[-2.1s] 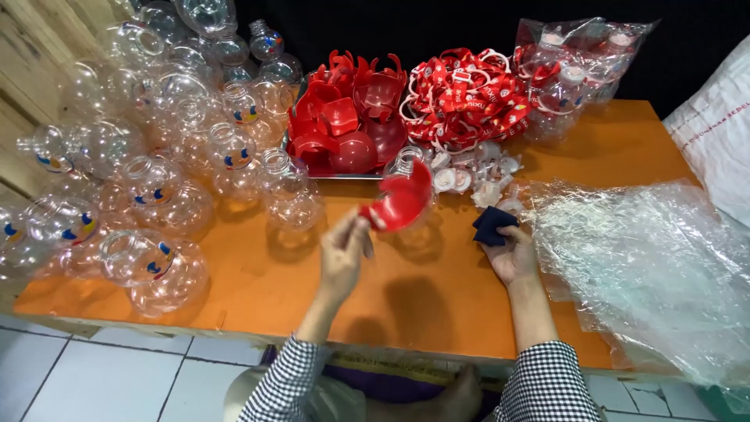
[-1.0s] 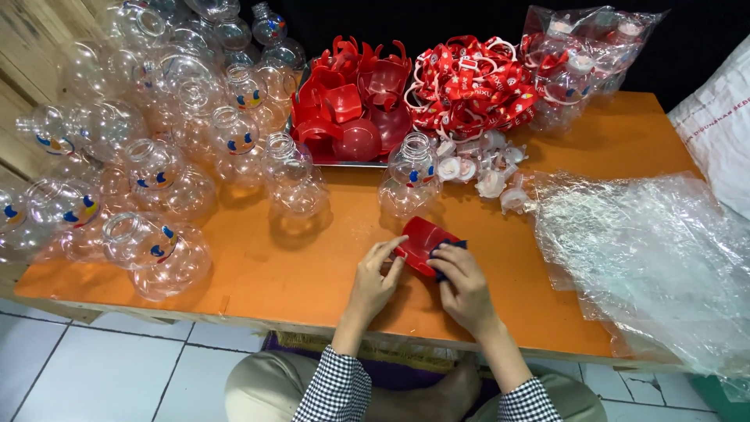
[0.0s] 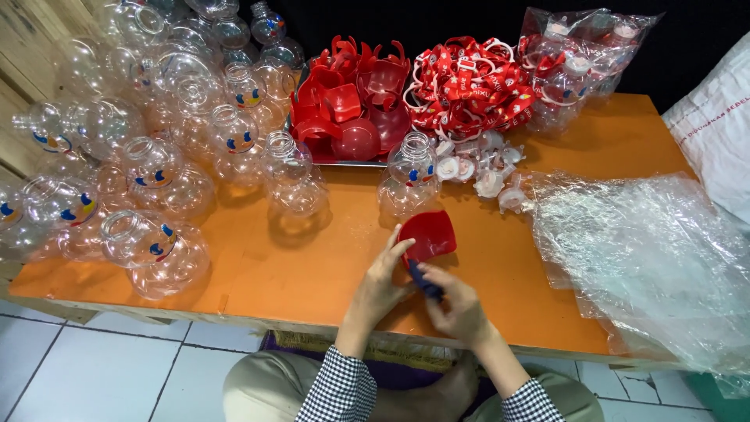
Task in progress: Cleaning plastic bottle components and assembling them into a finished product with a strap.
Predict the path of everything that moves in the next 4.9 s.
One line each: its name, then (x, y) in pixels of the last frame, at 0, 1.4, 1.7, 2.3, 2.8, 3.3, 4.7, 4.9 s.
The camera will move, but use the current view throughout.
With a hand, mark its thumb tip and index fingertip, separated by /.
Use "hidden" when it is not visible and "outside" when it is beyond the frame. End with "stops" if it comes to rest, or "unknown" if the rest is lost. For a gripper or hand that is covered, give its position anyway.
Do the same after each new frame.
navy blue cloth: (424, 280) (419, 275) (420, 277) (418, 278) (419, 277) (418, 276) (447, 250) (421, 257)
left hand: (419, 283)/(415, 240) (419, 284)/(408, 250) (418, 282)/(403, 248) (412, 284)/(400, 249) (415, 284)/(403, 253) (412, 280)/(401, 250) (430, 292)/(409, 237) (426, 287)/(401, 235)
right hand: (424, 291)/(421, 276) (432, 284)/(410, 271) (437, 284)/(411, 271) (434, 287)/(408, 273) (435, 287)/(410, 274) (436, 285)/(410, 273) (458, 272)/(443, 244) (423, 281)/(406, 260)

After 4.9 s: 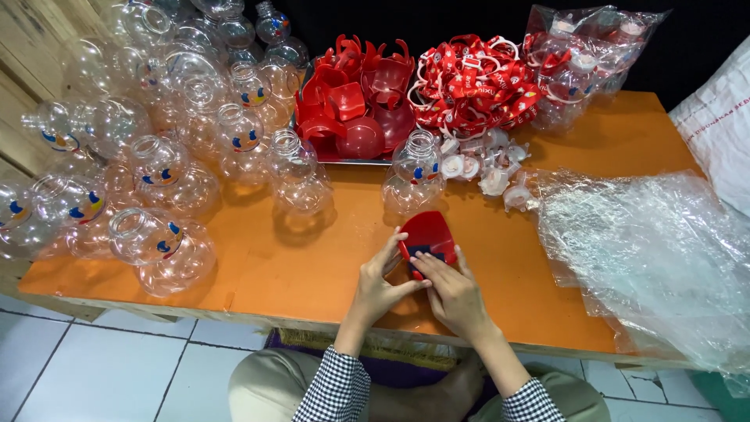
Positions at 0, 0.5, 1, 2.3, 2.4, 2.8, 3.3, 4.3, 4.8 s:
red plastic bottle shell: (427, 241) (426, 243) (422, 241) (421, 250) (430, 247) (418, 245) (427, 245) (419, 248) (411, 245)
navy blue cloth: (427, 256) (424, 257) (438, 252) (417, 267) (427, 265) (422, 263) (419, 262) (416, 262) (434, 251)
left hand: (431, 285)/(407, 234) (430, 284)/(403, 232) (431, 279)/(402, 228) (402, 254)/(398, 234) (407, 258)/(405, 233) (390, 254)/(383, 223) (427, 290)/(400, 225) (418, 279)/(391, 228) (422, 280)/(392, 229)

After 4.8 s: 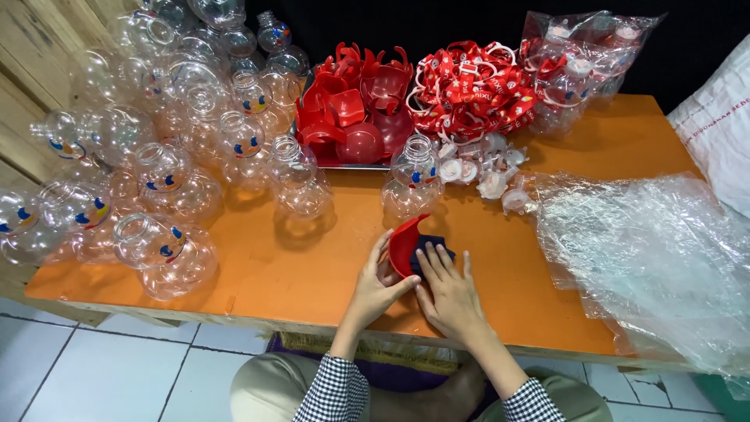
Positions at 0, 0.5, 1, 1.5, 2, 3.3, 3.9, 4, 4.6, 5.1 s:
red plastic bottle shell: (409, 247) (415, 249) (417, 250) (419, 247) (426, 259) (424, 270) (427, 266) (427, 263) (421, 257) (419, 254)
navy blue cloth: (432, 253) (417, 265) (418, 272) (418, 264) (422, 262) (431, 246) (425, 252) (421, 260) (415, 276) (417, 269)
left hand: (420, 282)/(390, 231) (422, 293)/(395, 231) (413, 277)/(392, 228) (403, 264)/(394, 231) (402, 264)/(402, 232) (401, 262)/(409, 235) (410, 271)/(415, 241) (407, 268)/(408, 239) (396, 260)/(406, 242) (397, 259)/(404, 244)
right hand: (417, 284)/(416, 252) (423, 292)/(412, 266) (419, 302)/(412, 268) (405, 302)/(408, 270) (400, 305)/(411, 265) (401, 302)/(422, 248) (396, 318)/(403, 260) (405, 315)/(403, 270) (408, 314)/(402, 280) (404, 310)/(404, 273)

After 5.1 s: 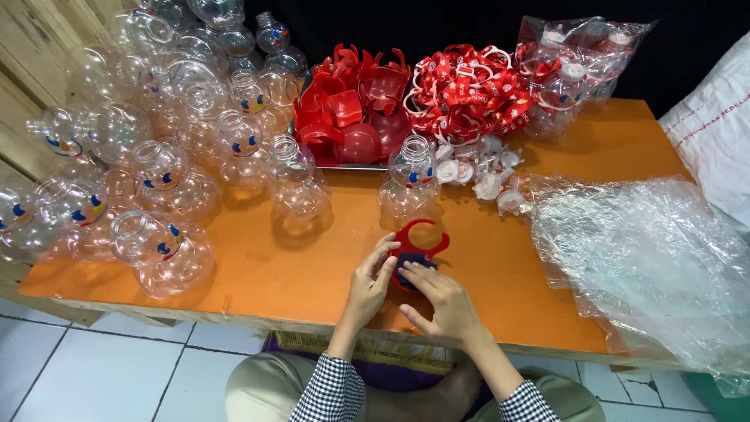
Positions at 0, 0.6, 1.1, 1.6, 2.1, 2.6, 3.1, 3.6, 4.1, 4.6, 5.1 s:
red plastic bottle shell: (416, 253) (413, 259) (415, 258) (422, 263) (423, 269) (424, 270) (423, 270) (410, 261) (424, 268) (419, 255) (404, 254)
navy blue cloth: (414, 268) (435, 247) (414, 279) (415, 287) (414, 272) (413, 262) (412, 264) (417, 274) (465, 276) (481, 264) (463, 267)
left hand: (394, 258)/(402, 243) (389, 255)/(399, 242) (392, 256)/(400, 245) (400, 265)/(410, 251) (400, 265)/(411, 251) (397, 263)/(411, 249) (397, 262)/(410, 247) (384, 254)/(393, 243) (410, 275)/(403, 244) (394, 260)/(396, 240) (386, 255)/(399, 253)
right hand: (401, 309)/(401, 272) (398, 290)/(426, 247) (405, 309)/(403, 278) (411, 308)/(403, 282) (405, 305)/(401, 265) (397, 311)/(401, 262) (395, 309)/(400, 266) (410, 294)/(407, 279) (434, 280)/(445, 264) (493, 268)/(491, 261) (470, 270)/(474, 260)

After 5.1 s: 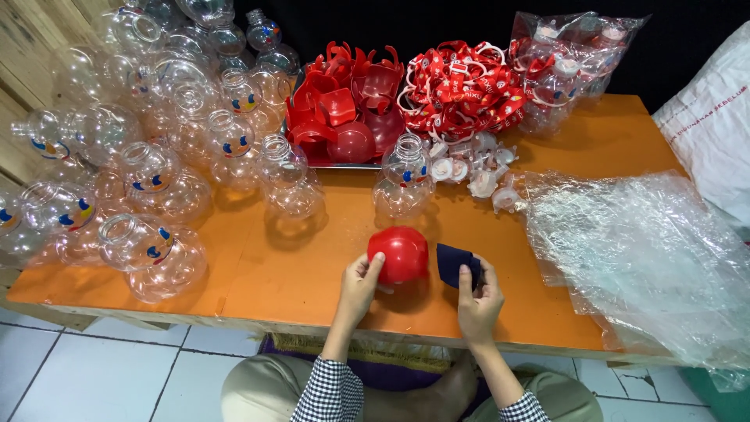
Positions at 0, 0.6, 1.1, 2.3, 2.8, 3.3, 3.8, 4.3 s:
red plastic bottle shell: (398, 254) (413, 252) (413, 272) (409, 270) (420, 273) (420, 276) (416, 275) (415, 271)
navy blue cloth: (458, 266) (463, 263) (453, 270) (449, 260) (458, 261) (439, 269) (437, 252) (433, 245)
left hand: (380, 256)/(393, 254) (428, 289)/(389, 230) (426, 298)/(390, 241) (423, 306)/(389, 246) (426, 305)/(403, 254) (418, 296)/(415, 260) stops
right hand: (465, 270)/(469, 259) (471, 265)/(472, 255) (451, 274)/(452, 261) (449, 281)/(447, 260) (463, 275)/(463, 252) (441, 290)/(436, 273) (442, 275)/(430, 253) (437, 267)/(427, 248)

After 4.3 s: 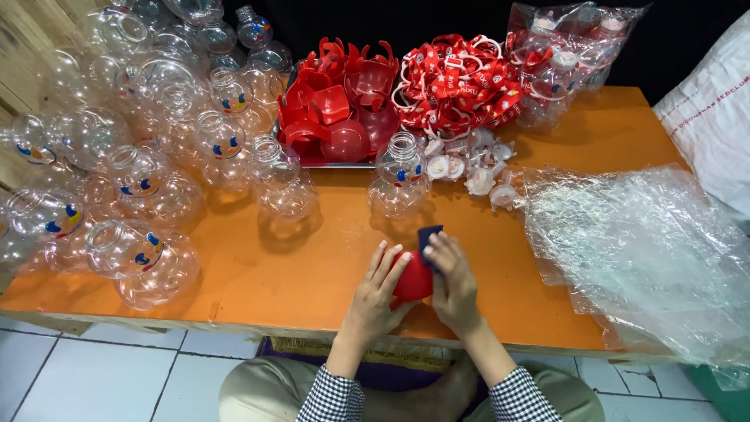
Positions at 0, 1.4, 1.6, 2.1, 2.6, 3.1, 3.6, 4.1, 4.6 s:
red plastic bottle shell: (412, 272) (405, 263) (404, 264) (399, 259) (401, 262) stops
navy blue cloth: (430, 245) (402, 268) (409, 260) (400, 285) (421, 262) (422, 262) (414, 257) (411, 242) (429, 263)
left hand: (419, 299)/(411, 256) (411, 300)/(384, 244) (415, 302)/(385, 243) (401, 286)/(367, 238) (413, 299)/(379, 237) (412, 293)/(382, 247) (405, 294)/(389, 250) (408, 294)/(390, 249) (416, 294)/(375, 240)
right hand: (435, 267)/(424, 249) (405, 290)/(390, 272) (413, 282)/(398, 264) (406, 306)/(392, 289) (422, 287)/(409, 267) (418, 287)/(409, 263) (407, 288)/(400, 256) (408, 263)/(399, 243) (410, 293)/(422, 261)

